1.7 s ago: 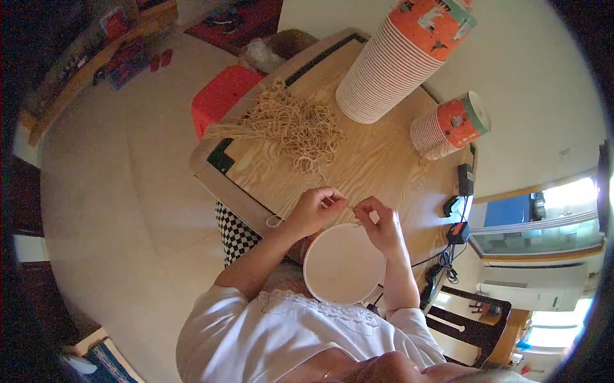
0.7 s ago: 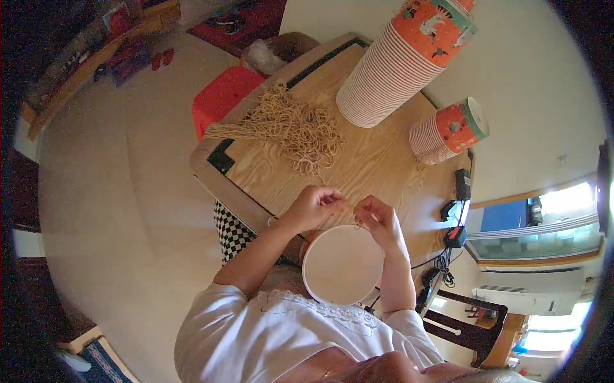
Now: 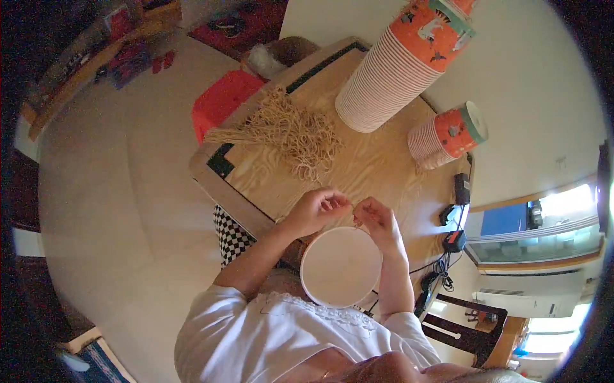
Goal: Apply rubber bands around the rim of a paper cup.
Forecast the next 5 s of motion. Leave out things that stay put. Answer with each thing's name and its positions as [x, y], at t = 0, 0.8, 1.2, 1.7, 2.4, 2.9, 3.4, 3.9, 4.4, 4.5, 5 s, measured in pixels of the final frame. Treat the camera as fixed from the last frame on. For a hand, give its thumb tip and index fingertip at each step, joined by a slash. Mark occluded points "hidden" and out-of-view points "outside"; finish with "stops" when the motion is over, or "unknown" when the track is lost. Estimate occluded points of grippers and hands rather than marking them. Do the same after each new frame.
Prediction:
tan twine strand: [352, 206] [355, 206] [351, 205] [353, 209] [349, 202] [349, 201] [350, 202] [344, 213] stops
left hand: [345, 208]/[345, 203] [351, 213]/[350, 209] [348, 214]/[345, 212] [349, 219]/[345, 218] [340, 199]/[343, 200] [341, 192]/[344, 195] [345, 196]/[346, 197] [334, 192]/[335, 193] [332, 196]/[332, 197] stops
right hand: [356, 212]/[356, 213] [356, 201]/[355, 199] [358, 201]/[355, 197] [369, 191]/[365, 189] [357, 196]/[354, 196] [351, 200]/[353, 194] [350, 202]/[353, 200] [353, 234]/[356, 230] [350, 230]/[353, 227] [350, 231]/[353, 228] [349, 232]/[347, 230]

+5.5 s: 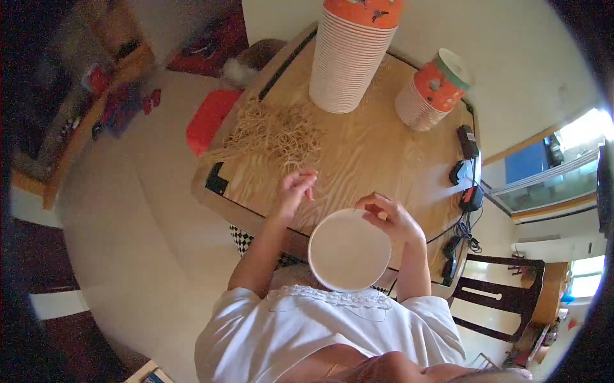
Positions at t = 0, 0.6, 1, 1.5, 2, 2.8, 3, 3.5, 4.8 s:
orange paper cup with white interior: [349, 250] [354, 210] [351, 214] [345, 215] [356, 210] [342, 221] [345, 221] [341, 221] [346, 227]
tan twine strand: [336, 193] [364, 209] [367, 220] [362, 225] [357, 225] [363, 248] [369, 249] [367, 258] [364, 223]
left hand: [313, 180]/[315, 178] [288, 195]/[292, 177] [321, 203]/[313, 176] [311, 197]/[308, 182] [340, 240]/[341, 228] [301, 244]/[310, 244] [300, 241]/[301, 233] [314, 260]/[312, 254] [315, 222]/[316, 201]
right hand: [368, 211]/[362, 210] [373, 257]/[368, 247] [398, 211]/[398, 207] [382, 231]/[387, 226] [369, 226]/[371, 224] [473, 214]/[470, 210] [471, 234]/[468, 233] [434, 268]/[424, 264] [369, 221]/[371, 218]

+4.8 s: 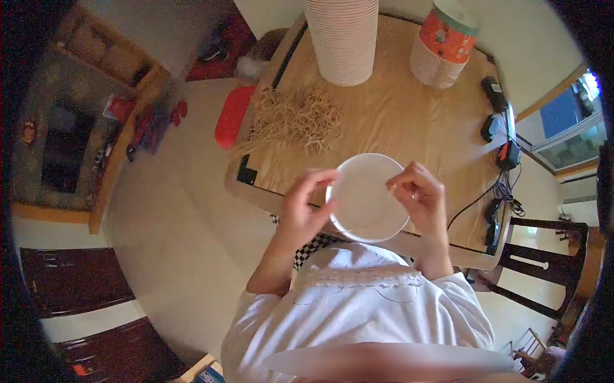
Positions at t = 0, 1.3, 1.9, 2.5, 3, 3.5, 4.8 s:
tan twine strand: [386, 194] [360, 183] [364, 191] [373, 188] [377, 187] [381, 187] [384, 175]
left hand: [337, 198]/[334, 177] [358, 183]/[354, 186] [357, 191]/[355, 193] [367, 191]/[367, 186] [371, 190]/[370, 187] [377, 188]/[377, 186] [377, 175]/[378, 168]
right hand: [391, 192]/[392, 188] [387, 186]/[398, 173] [377, 193]/[378, 187] [381, 193]/[383, 189] [390, 191]/[392, 183] [392, 186]/[393, 185] [392, 181]/[393, 177]

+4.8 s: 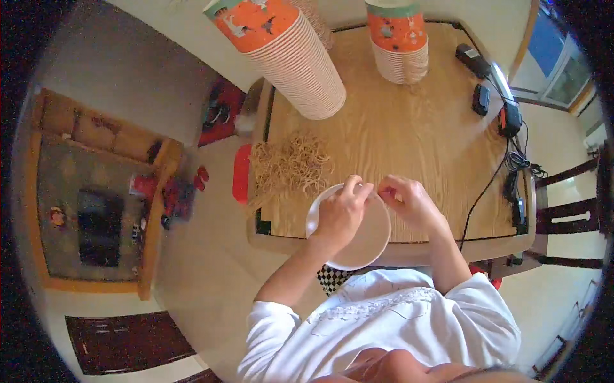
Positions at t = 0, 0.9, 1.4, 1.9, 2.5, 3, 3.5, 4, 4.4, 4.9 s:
orange paper cup with white interior: [349, 227] [388, 239] [393, 238] [389, 246] [383, 250] [384, 250] [381, 253] [379, 251] [388, 248] [386, 247]
tan twine strand: [375, 195] [386, 253] [379, 212] [382, 214] [377, 214] [378, 212] [372, 212] [369, 211] [376, 210] [375, 212]
left hand: [367, 197]/[365, 191] [368, 195]/[371, 195] [368, 197]/[369, 196] [370, 207]/[368, 205] [363, 214]/[366, 208] [370, 211]/[370, 207] [364, 206]/[370, 208] stops
right hand: [386, 198]/[385, 193] [365, 178]/[360, 175] [365, 186]/[363, 184] [375, 200]/[377, 197] [370, 194]/[367, 191] [373, 198]/[370, 195] [372, 203]/[370, 199] [367, 206]/[365, 201] [375, 203]/[372, 198] [371, 201]/[371, 194]

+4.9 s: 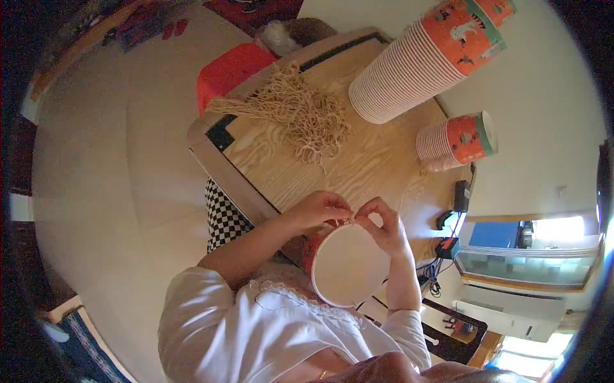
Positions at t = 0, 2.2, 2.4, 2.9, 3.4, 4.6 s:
tan twine strand: [351, 228] [348, 229] [348, 229] [345, 232] [339, 254] [339, 253]
left hand: [348, 217]/[350, 217] [345, 226]/[347, 219] [344, 226]/[343, 219] [342, 223]/[341, 219] [343, 222]/[341, 221] [337, 217]/[332, 214]
right hand: [357, 218]/[362, 213] [353, 223]/[357, 219] stops

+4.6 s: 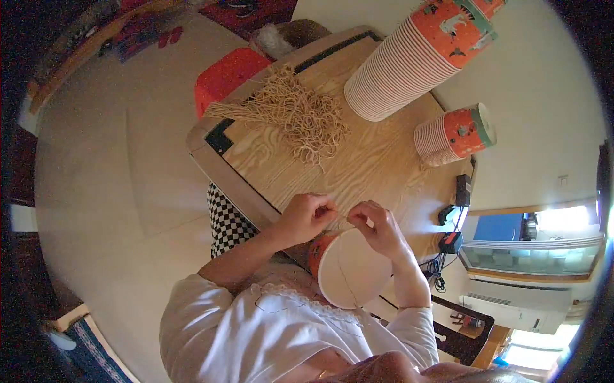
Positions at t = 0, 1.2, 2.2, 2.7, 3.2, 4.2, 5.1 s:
tan twine strand: [340, 251] [371, 239] [369, 238] [368, 241] [384, 239] [380, 255] [377, 254]
left hand: [336, 215]/[331, 212] [354, 223]/[349, 216] [362, 209]/[361, 209] [359, 218]/[358, 221] [356, 223]/[355, 225] stops
right hand: [353, 219]/[354, 216] [378, 212]/[378, 208] [374, 208]/[375, 205] [372, 211]/[373, 209] [392, 205]/[393, 204] [364, 223]/[364, 223] [369, 221]/[369, 220]

